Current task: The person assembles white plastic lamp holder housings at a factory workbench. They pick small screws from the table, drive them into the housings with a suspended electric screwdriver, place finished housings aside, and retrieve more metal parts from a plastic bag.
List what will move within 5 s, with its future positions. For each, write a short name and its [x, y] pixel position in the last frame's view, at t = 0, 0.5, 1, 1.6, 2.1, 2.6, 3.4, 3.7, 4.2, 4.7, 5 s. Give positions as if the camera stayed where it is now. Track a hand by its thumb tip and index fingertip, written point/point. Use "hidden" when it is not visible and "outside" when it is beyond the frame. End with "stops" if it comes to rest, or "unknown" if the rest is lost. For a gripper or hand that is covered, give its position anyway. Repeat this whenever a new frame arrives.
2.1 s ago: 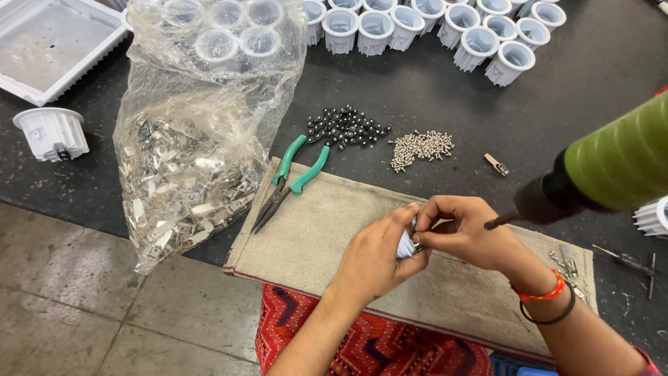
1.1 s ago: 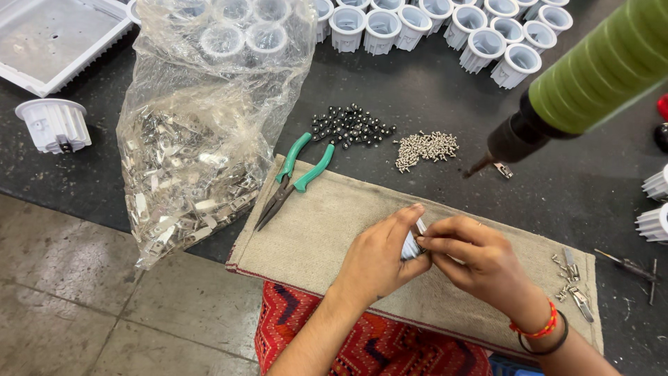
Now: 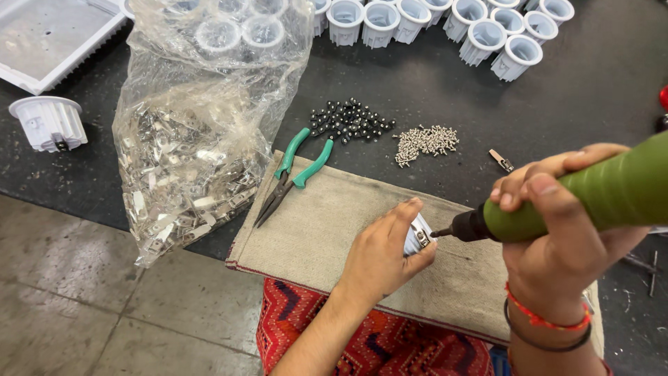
white plastic lamp holder housing: [416, 236] [418, 237] [419, 237] [426, 241] [427, 242] [384, 257] [408, 244] [409, 243] [407, 243] [396, 243] [396, 240]
green electric screwdriver: [584, 198] [578, 208] [575, 212] [553, 235] [556, 229] [607, 217] [605, 211] [594, 215] [614, 175] outside [569, 51]
metal spring clip: [501, 160] [501, 160] [501, 160] [501, 160] [501, 160] [501, 160] [501, 160] [501, 160] [501, 160] [484, 173] [475, 180]
left hand: [434, 246]/[415, 201] [436, 244]/[416, 201] [436, 246]/[418, 202] [441, 251]/[423, 207] [441, 251]/[423, 208] [397, 296]/[366, 230] [426, 255]/[410, 208] [428, 256]/[412, 208] [427, 254]/[409, 207] [414, 251]/[397, 205] [413, 251]/[394, 201]
right hand: [543, 183]/[570, 176] [529, 194]/[556, 189] [525, 196]/[555, 188] [541, 230]/[571, 212] [536, 231]/[567, 209] [569, 218]/[599, 197] [503, 210]/[530, 195] [497, 216]/[523, 203] [476, 202]/[504, 175] [532, 214]/[497, 177] [488, 168]/[498, 150]

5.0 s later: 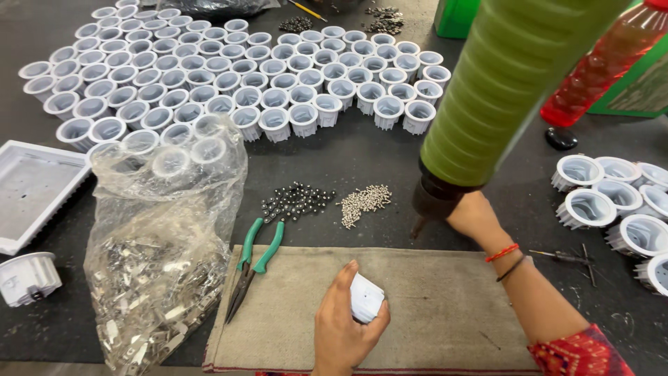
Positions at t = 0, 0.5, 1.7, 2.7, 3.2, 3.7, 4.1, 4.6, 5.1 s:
metal spring clip: [424, 221] [419, 231] [397, 280] [368, 294] [374, 294] [375, 299] [379, 302] [380, 298] [383, 296]
left hand: [383, 303]/[352, 263] [384, 303]/[353, 263] [385, 305]/[352, 263] [381, 313]/[353, 262] [381, 308]/[370, 270] [389, 306]/[376, 271] stops
right hand: [435, 207]/[439, 189] [427, 229]/[427, 222] [403, 296]/[403, 287] [377, 311]/[373, 293] [379, 307]/[380, 297] [364, 216]/[362, 210] [397, 255]/[398, 250] [404, 306]/[396, 293] [397, 309]/[389, 300]

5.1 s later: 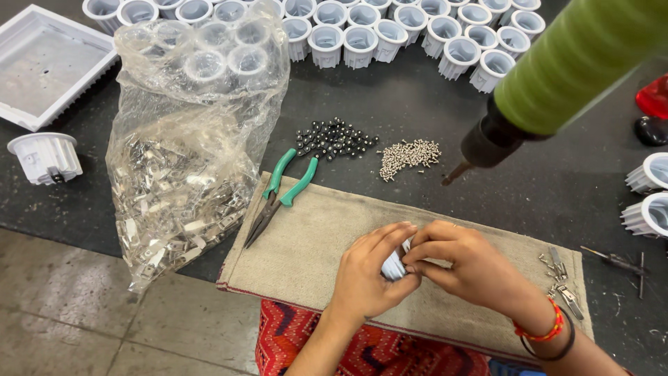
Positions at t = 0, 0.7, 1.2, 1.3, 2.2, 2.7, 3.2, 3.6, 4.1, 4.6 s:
green electric screwdriver: [574, 68] [574, 68] [574, 68] [574, 68] [590, 168] [572, 239] [562, 244] [550, 265] [556, 250] outside
left hand: [414, 273]/[410, 227] [416, 271]/[407, 223] [416, 268]/[407, 223] [415, 267]/[406, 222] [421, 261]/[403, 222] [424, 264]/[405, 222] [426, 265]/[406, 222] [433, 273]/[408, 224] [431, 269]/[408, 224] [422, 270]/[396, 221]
right hand: [417, 272]/[412, 262] [416, 258]/[417, 254] [417, 255]/[415, 253] [418, 254]/[415, 251] [542, 163]/[561, 155] [542, 233]/[557, 222] [532, 236]/[552, 225] [551, 265]/[572, 240] [526, 252]/[542, 231] [456, 254]/[460, 224]

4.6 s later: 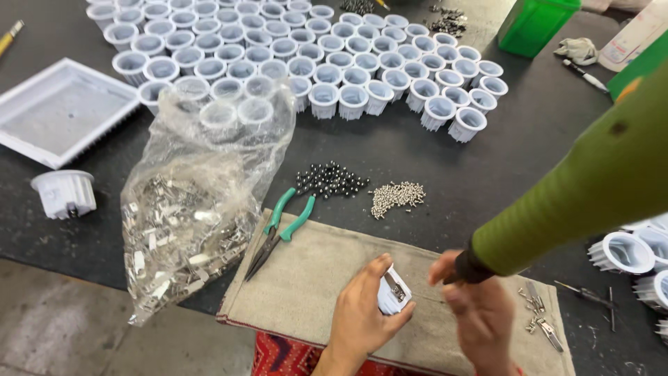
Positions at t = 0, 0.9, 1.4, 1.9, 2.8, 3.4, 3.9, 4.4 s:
white plastic lamp holder housing: [392, 292] [406, 307] [404, 312] [409, 315] outside outside outside outside
left hand: [412, 305]/[387, 257] [421, 325]/[399, 274] [406, 326]/[386, 267] [408, 332]/[391, 276] unknown
right hand: [441, 288]/[445, 260] [413, 299]/[400, 279] [393, 323]/[398, 298] [402, 317]/[401, 314] outside outside outside [395, 317]/[394, 309]

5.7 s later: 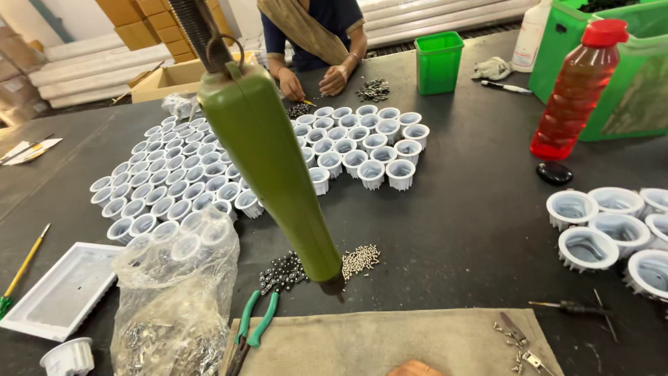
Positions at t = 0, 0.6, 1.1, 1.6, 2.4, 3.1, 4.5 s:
green electric screwdriver: [273, 172] [273, 172] [273, 172] [273, 172] [467, 183] [498, 250] [472, 240]
white plastic lamp holder housing: [248, 203] [276, 199] [320, 330] [355, 359] [369, 361] [373, 369] [375, 368]
left hand: [194, 334]/[208, 314] [280, 193]/[277, 198] [309, 298]/[318, 310] outside/[340, 333] outside/[360, 341] outside/[365, 343] [290, 292]/[279, 267]

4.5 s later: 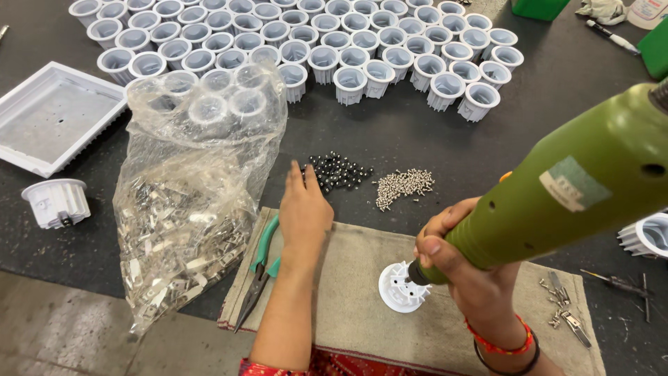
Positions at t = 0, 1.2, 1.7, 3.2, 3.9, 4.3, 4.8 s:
green electric screwdriver: [548, 193] [581, 212] [605, 204] [592, 213] [591, 212] [575, 208] [578, 197]
small black plastic clamp: hidden [333, 209] [374, 226] [413, 281] stops
left hand: [313, 193]/[306, 163] [338, 212]/[328, 205] [374, 234]/[367, 227] [404, 297]/[404, 290] [404, 292]/[404, 287] stops
right hand: [432, 241]/[452, 220] [475, 246]/[495, 220] [478, 248]/[501, 221] [468, 260]/[494, 231] [458, 247]/[484, 229] [447, 246]/[473, 225] [443, 245]/[472, 221]

